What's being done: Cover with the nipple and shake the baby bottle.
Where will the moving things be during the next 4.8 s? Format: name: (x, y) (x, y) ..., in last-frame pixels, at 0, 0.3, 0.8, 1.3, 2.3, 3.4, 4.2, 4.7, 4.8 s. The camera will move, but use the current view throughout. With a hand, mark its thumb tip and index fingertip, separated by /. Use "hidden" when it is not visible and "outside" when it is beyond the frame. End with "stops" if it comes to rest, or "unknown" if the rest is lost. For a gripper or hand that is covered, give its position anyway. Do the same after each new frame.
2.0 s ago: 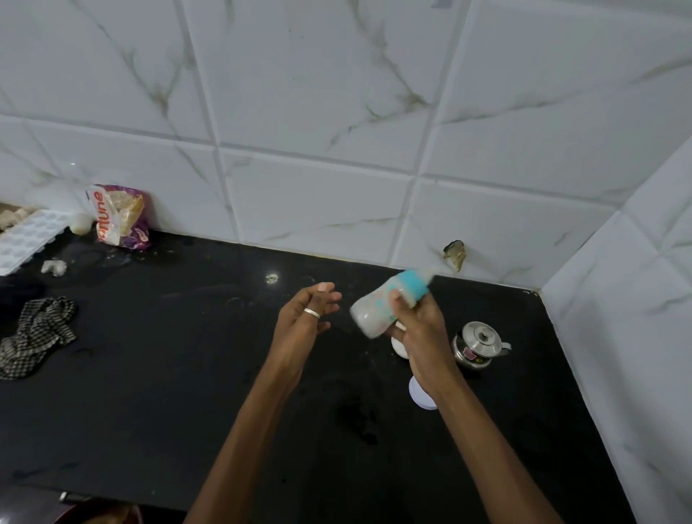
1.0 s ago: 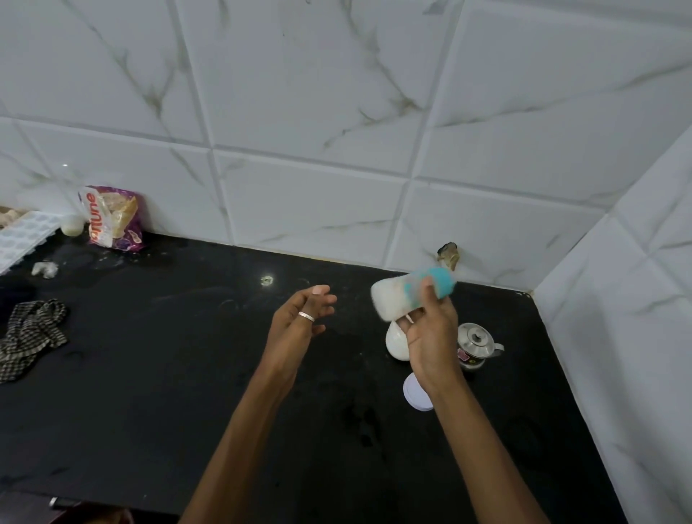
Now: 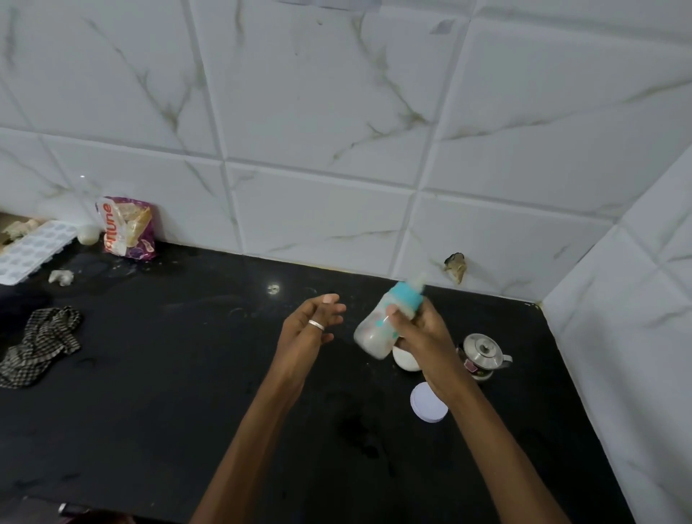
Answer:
baby bottle with turquoise collar: (387, 321) (386, 310) (416, 258) (419, 258) (412, 273) (448, 263) (388, 317) (374, 328) (372, 331)
left hand: (327, 298)/(339, 296) (328, 278)/(340, 277) (338, 244)/(350, 245) (338, 234)/(350, 233) (350, 238)/(361, 237) (349, 241)/(362, 240) (348, 260)/(358, 257) (375, 324)/(373, 302) (373, 329)/(369, 306)
right hand: (395, 303)/(398, 294) (390, 291)/(394, 282) (417, 240)/(419, 236) (427, 240)/(424, 235) (424, 257)/(421, 250) (464, 240)/(452, 243) (386, 305)/(389, 292) (361, 329)/(378, 299) (358, 335)/(376, 303)

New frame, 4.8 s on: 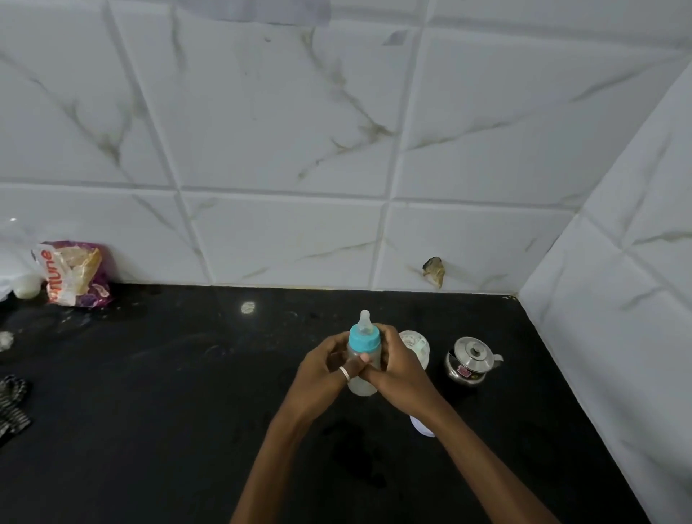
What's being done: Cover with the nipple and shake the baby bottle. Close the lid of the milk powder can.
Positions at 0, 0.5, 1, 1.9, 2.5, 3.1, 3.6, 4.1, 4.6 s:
baby bottle with turquoise collar: (364, 358) (340, 343) (336, 350) (340, 358) stops
round lavender jar lid: (424, 423) (424, 423) (424, 423) (424, 423) (422, 416) (434, 401) (470, 391) (485, 405) (484, 369)
left hand: (366, 358)/(358, 331) (342, 359)/(335, 329) (337, 365)/(333, 338) (357, 432)/(346, 407) (378, 458)/(365, 430) (384, 447)/(369, 420) (426, 391)/(382, 341) (430, 383)/(401, 346) (432, 368)/(391, 332)
right hand: (351, 365)/(364, 327) (337, 357)/(339, 327) (333, 361)/(334, 339) (406, 405)/(412, 390) (424, 436)/(409, 392) (433, 420)/(425, 377) (459, 408)/(466, 363) (474, 422)/(483, 378) (474, 387)/(485, 344)

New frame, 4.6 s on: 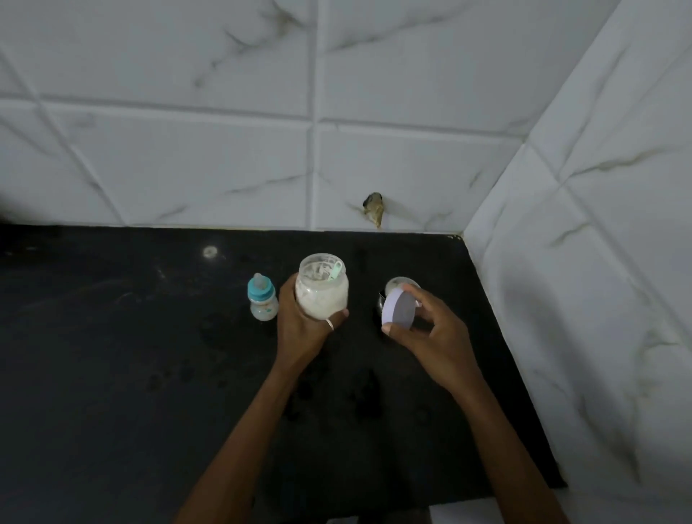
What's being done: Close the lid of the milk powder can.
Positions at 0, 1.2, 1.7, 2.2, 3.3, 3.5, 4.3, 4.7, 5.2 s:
clear jar of milk powder: (321, 287) (258, 228) (259, 226) (253, 231) (265, 243) (261, 200) (278, 199) (270, 195) (279, 207)
round lavender jar lid: (398, 310) (250, 165) (254, 165) (209, 156) (208, 135) (231, 108) (255, 102) (247, 101) (268, 125)
left hand: (349, 310)/(311, 274) (291, 267)/(229, 200) (303, 254)/(221, 197) (268, 271)/(248, 192) (269, 261)/(288, 186) (286, 234)/(253, 154) (291, 215)/(291, 168) (290, 228)/(270, 160) (307, 240)/(286, 173)
right hand: (385, 328)/(403, 284) (298, 196)/(209, 162) (228, 187)/(224, 150) (212, 210)/(156, 128) (232, 200)/(156, 133) (220, 167)/(182, 99) (248, 144)/(242, 86) (222, 95)/(277, 33) (227, 138)/(236, 111)

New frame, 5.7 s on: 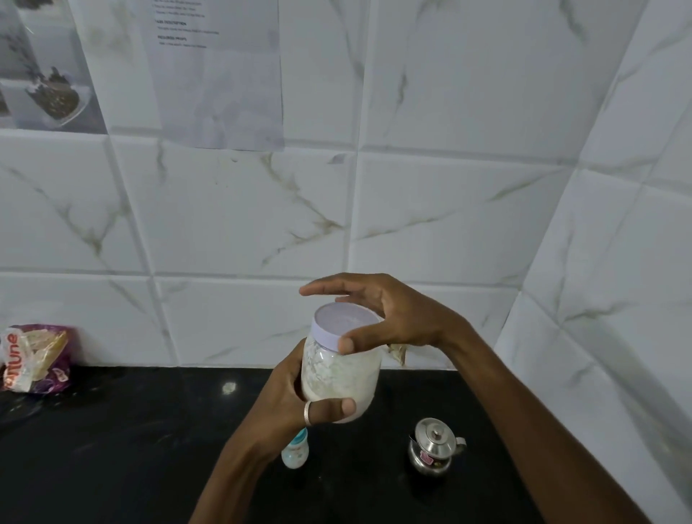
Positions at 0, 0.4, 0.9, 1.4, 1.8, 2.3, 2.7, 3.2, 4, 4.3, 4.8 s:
clear jar of milk powder: (341, 372) (328, 355) (334, 356) (318, 363) (327, 375) (326, 397) (334, 395) (342, 398) (356, 425) (365, 444) (360, 435)
round lavender jar lid: (347, 324) (337, 313) (339, 314) (326, 327) (329, 330) (330, 353) (336, 347) (345, 357) (359, 393) (363, 418) (360, 418)
left hand: (351, 402)/(341, 340) (352, 391)/(335, 335) (348, 386)/(333, 332) (343, 392)/(322, 342) (343, 399)/(326, 344) (345, 423)/(324, 361) (355, 420)/(335, 355) (371, 423)/(335, 366) (382, 443)/(340, 391) (367, 482)/(348, 415) (367, 460)/(348, 415)
right hand: (332, 340)/(307, 292) (307, 309)/(320, 293) (328, 328)/(315, 280) (301, 311)/(335, 277) (319, 356)/(312, 304) (312, 381)/(318, 316) (319, 375)/(320, 309) (321, 382)/(334, 320) (347, 456)/(368, 408) (345, 473)/(368, 419) (351, 457)/(367, 409)

